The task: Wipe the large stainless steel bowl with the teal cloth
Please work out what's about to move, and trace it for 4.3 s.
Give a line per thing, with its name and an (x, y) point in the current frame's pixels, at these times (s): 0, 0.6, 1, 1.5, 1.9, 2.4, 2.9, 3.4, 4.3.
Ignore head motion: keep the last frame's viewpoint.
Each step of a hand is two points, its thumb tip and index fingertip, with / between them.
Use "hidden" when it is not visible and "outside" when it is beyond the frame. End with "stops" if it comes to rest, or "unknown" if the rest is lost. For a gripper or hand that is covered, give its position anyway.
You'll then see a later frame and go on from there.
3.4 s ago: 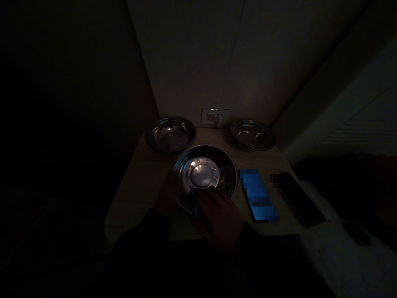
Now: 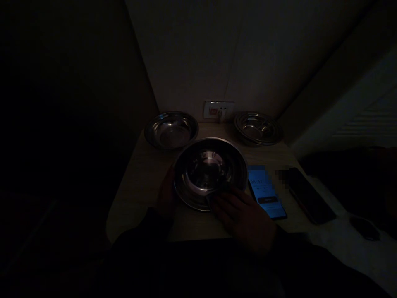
large stainless steel bowl: (210, 174) (213, 176) (209, 174) (209, 175) (207, 173) (209, 175) (209, 175) (208, 174) (202, 171)
teal cloth: (218, 198) (214, 197) (204, 199) (197, 197) (198, 196) (209, 197) (212, 198) (210, 198) (191, 185)
left hand: (174, 164)/(185, 157) (179, 178)/(187, 161) (176, 178)/(181, 162) (177, 178)/(180, 165) (174, 177)/(181, 163) (172, 175)/(179, 161) (176, 176)/(179, 163) (173, 174)/(179, 163) (171, 174)/(175, 164)
right hand: (221, 213)/(209, 203) (216, 216)/(204, 201) (203, 215)/(194, 198) (197, 213)/(189, 197) (199, 213)/(191, 198) (205, 213)/(197, 200) (208, 219)/(199, 199) (205, 219)/(197, 199) (183, 205)/(179, 187)

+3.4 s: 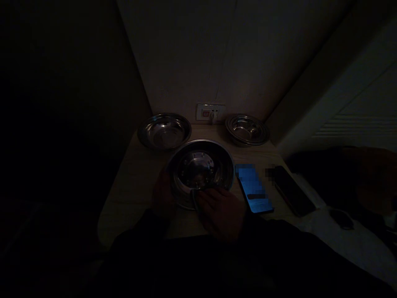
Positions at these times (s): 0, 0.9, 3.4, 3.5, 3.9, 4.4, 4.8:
large stainless steel bowl: (200, 174) (195, 171) (192, 173) stops
teal cloth: (203, 196) (185, 184) (189, 193) (185, 190) (199, 190) (208, 189) (207, 192)
left hand: (166, 174)/(172, 164) (164, 174)/(168, 165) (162, 167)/(172, 166) unknown
right hand: (198, 217)/(190, 198) (176, 204)/(173, 187) (181, 212)/(179, 190) (177, 210)/(176, 187) (190, 211)/(189, 191) (200, 208)/(199, 190) (195, 215)/(195, 192)

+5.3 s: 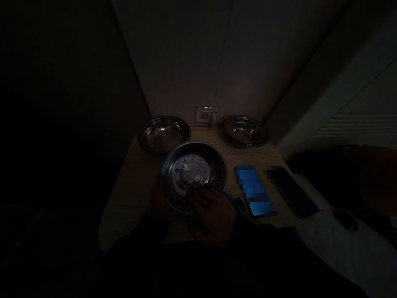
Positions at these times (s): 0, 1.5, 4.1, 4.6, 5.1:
teal cloth: (199, 197) (183, 196) (186, 194) (206, 197) (207, 197)
left hand: (163, 171)/(173, 168) (158, 173)/(171, 172) (167, 176)/(176, 173) (168, 174)/(175, 166) (171, 173)/(178, 165)
right hand: (189, 224)/(187, 196) (174, 212)/(171, 191) (179, 207)/(176, 189) (203, 208)/(195, 198) (203, 208)/(196, 199)

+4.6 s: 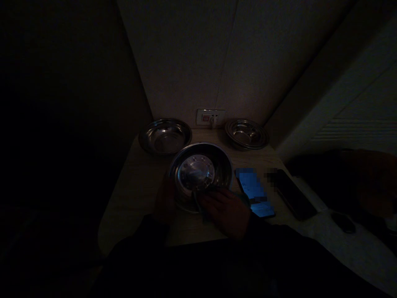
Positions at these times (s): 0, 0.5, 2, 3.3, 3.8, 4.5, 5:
teal cloth: (207, 199) (208, 199) (188, 193) (197, 195) (196, 192) (200, 197) (204, 197)
right hand: (204, 210)/(196, 200) (204, 210)/(197, 201) (180, 211)/(177, 190) (190, 210)/(187, 193) (188, 205)/(187, 189) (194, 214)/(191, 194) (197, 215)/(195, 198)

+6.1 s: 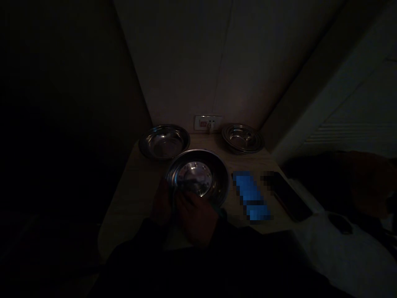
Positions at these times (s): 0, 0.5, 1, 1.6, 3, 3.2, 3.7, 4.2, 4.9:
teal cloth: (186, 195) (212, 206) (201, 208) (184, 201) (190, 201) (189, 200) (191, 199) (183, 201) (195, 207)
left hand: (167, 181)/(173, 176) (170, 177)/(178, 171) (166, 178)/(173, 172) stops
right hand: (176, 214)/(173, 197) (208, 216)/(198, 208) (196, 219)/(189, 209) (178, 221)/(176, 201) (181, 220)/(181, 196) (183, 220)/(183, 197) (183, 218)/(184, 195) (174, 220)/(173, 197) (188, 223)/(184, 205)

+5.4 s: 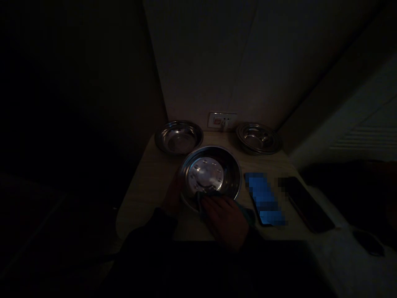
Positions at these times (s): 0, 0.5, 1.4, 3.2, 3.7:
teal cloth: (211, 203) (222, 200) (193, 195) (200, 202) (213, 204)
right hand: (204, 215)/(199, 201) (217, 212)/(214, 198) (185, 208)/(182, 192) (193, 210)/(189, 198) (206, 219)/(202, 204)

